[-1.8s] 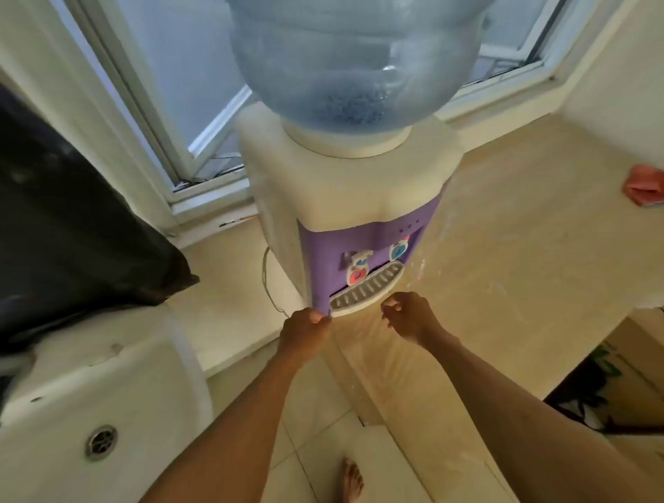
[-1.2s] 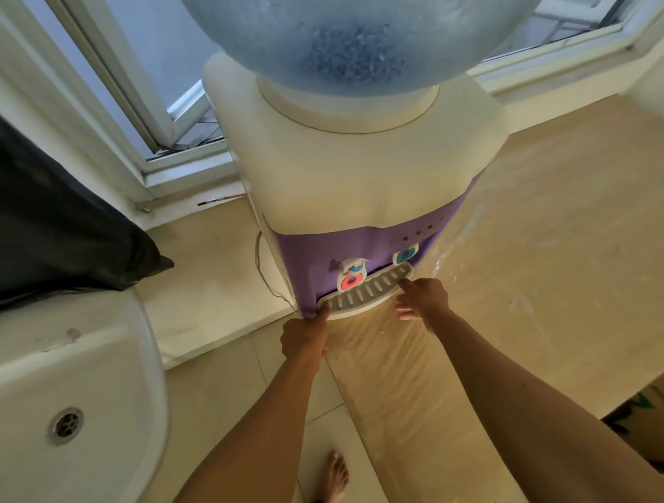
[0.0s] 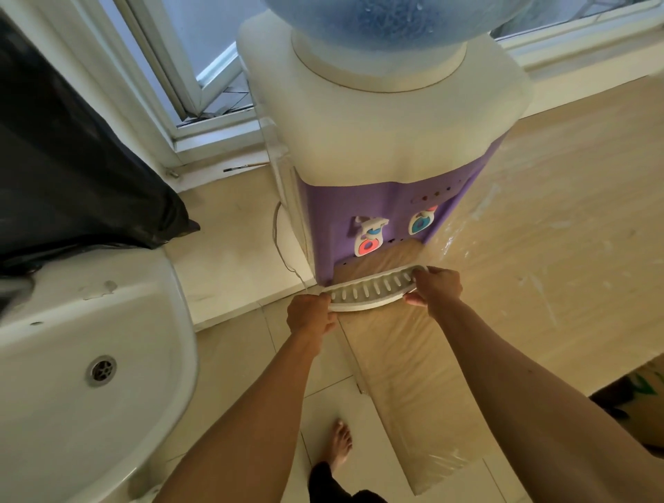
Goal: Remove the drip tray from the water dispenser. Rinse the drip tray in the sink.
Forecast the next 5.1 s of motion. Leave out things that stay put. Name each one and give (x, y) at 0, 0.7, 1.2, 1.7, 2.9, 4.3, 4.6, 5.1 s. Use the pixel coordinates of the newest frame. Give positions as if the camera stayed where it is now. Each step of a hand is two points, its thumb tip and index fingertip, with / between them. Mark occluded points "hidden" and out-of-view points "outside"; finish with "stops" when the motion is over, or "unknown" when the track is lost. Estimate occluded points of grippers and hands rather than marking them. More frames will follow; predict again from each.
white slotted drip tray: (373, 290) (227, 328) (48, 379) outside outside outside (7, 354) (16, 346)
left hand: (331, 295)/(330, 300) (171, 331)/(171, 325) outside/(5, 384) outside outside outside outside outside/(7, 359)
right hand: (417, 275)/(412, 274) (275, 320)/(279, 306) (99, 359)/(102, 348) (35, 364)/(26, 356) outside outside outside outside

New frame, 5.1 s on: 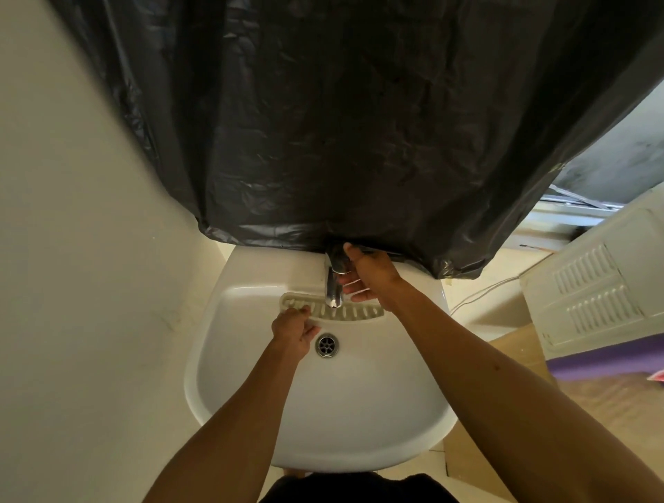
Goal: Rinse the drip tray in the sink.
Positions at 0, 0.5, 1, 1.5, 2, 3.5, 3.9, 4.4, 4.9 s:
white slotted drip tray: (332, 309) (313, 315) (315, 307) (312, 307) (320, 322) (351, 311) (338, 319) (319, 319) (330, 321)
left hand: (313, 311)/(306, 310) (291, 309)/(283, 313) (293, 302)/(286, 307) (296, 305)/(290, 304) (296, 319)/(295, 314) (332, 311)/(332, 312) (322, 302)/(313, 312) (303, 301)/(294, 310) (316, 303)/(309, 309)
right hand: (348, 248)/(342, 269) (344, 323)/(338, 314) (354, 323)/(337, 309) (348, 321)/(339, 307) (353, 336)/(351, 327) (386, 326)/(381, 301) (363, 338)/(361, 308) (343, 335)/(332, 314) (351, 341)/(347, 319)

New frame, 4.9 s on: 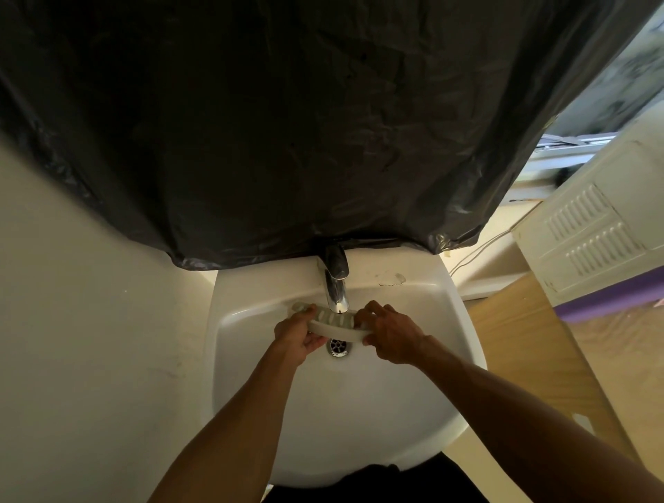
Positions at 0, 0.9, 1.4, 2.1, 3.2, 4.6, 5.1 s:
white slotted drip tray: (338, 325) (347, 321) (338, 325) (359, 320) (344, 322) (331, 325) (343, 336)
left hand: (319, 310)/(313, 317) (336, 310)/(320, 308) (320, 308)/(311, 313) (341, 304)/(339, 311) (321, 315)/(311, 308) (312, 309)/(304, 314) (319, 316)/(315, 321)
right hand: (365, 340)/(355, 317) (377, 340)/(349, 307) (370, 338)/(343, 315) (371, 332)/(374, 306) (366, 339)/(354, 301) (355, 340)/(337, 314) (359, 353)/(342, 311)

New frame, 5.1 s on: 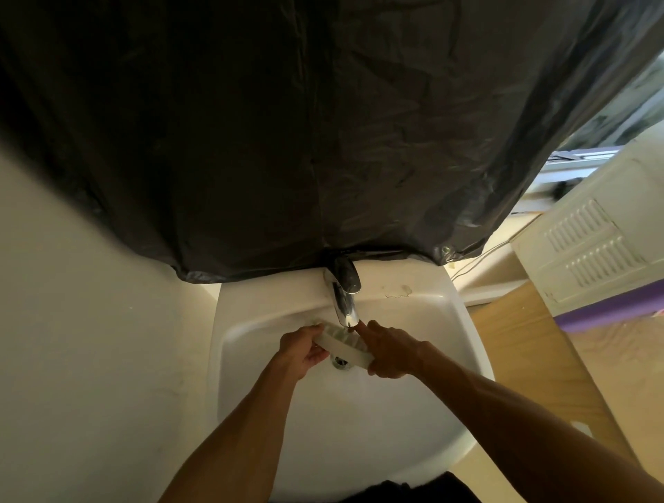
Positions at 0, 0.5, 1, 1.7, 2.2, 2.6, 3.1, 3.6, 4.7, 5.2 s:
white slotted drip tray: (350, 348) (362, 353) (362, 352) (366, 364) (363, 364) (364, 364) (367, 370) (348, 341) (320, 344) (323, 344)
left hand: (326, 329)/(320, 333) (336, 326)/(331, 330) (334, 325)/(329, 329) (340, 330)/(337, 330) (336, 326)/(335, 326) (336, 328)/(335, 327) (343, 331)/(342, 329) (316, 332)/(319, 332) (285, 328)/(284, 340) (287, 327)/(287, 340)
right hand: (367, 366)/(349, 324) (374, 373)/(350, 330) (373, 370)/(351, 318) (372, 385)/(347, 329) (367, 385)/(346, 328) (369, 387)/(355, 334) (366, 387)/(356, 347) (361, 357)/(361, 322) (355, 350)/(348, 338) (361, 349)/(354, 336)

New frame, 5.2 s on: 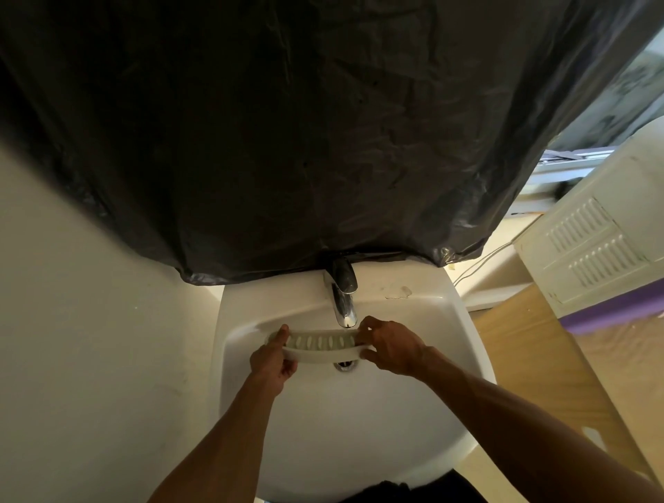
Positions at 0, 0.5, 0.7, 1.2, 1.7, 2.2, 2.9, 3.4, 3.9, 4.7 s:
white slotted drip tray: (324, 345) (313, 350) (313, 348) (318, 345) (308, 340) (314, 345) (364, 332) (357, 338) (326, 342) (332, 344)
left hand: (289, 329)/(289, 342) (278, 338)/(276, 348) (277, 336)/(273, 346) (281, 334)/(275, 342) (273, 344)/(273, 340) (278, 340)/(280, 342) (327, 320)/(326, 330) (328, 321)/(322, 332) (296, 326)/(283, 335) (303, 331)/(297, 337)
right hand: (360, 350)/(354, 337) (350, 350)/(341, 336) (350, 348)/(342, 338) (353, 344)/(347, 333) (356, 328)/(353, 322) (357, 328)/(357, 325) (383, 326)/(391, 317) (375, 325)/(379, 328) (355, 336)/(352, 330) (351, 350)/(359, 346)

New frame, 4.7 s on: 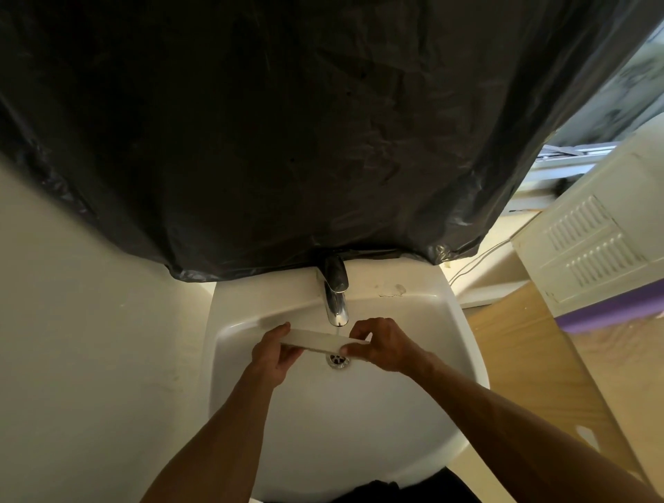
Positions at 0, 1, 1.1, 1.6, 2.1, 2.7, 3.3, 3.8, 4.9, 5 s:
white slotted drip tray: (324, 342) (337, 338) (337, 337) (346, 342) (345, 344) (356, 340) (353, 348) (348, 347) (348, 336) (344, 336)
left hand: (295, 328)/(289, 334) (312, 328)/(306, 322) (311, 329)/(305, 323) (319, 328)/(315, 327) (323, 327)/(320, 324) (333, 328)/(334, 323) (340, 333)/(329, 319) (335, 326)/(323, 318) (322, 322)/(321, 324) (318, 324)/(317, 324)
right hand: (342, 349)/(350, 345) (372, 355)/(351, 334) (373, 354)/(352, 335) (371, 362)/(342, 323) (368, 361)/(342, 326) (381, 354)/(352, 312) (372, 365)/(345, 326) (367, 369)/(343, 322) (376, 350)/(364, 317) (368, 351)/(356, 317)

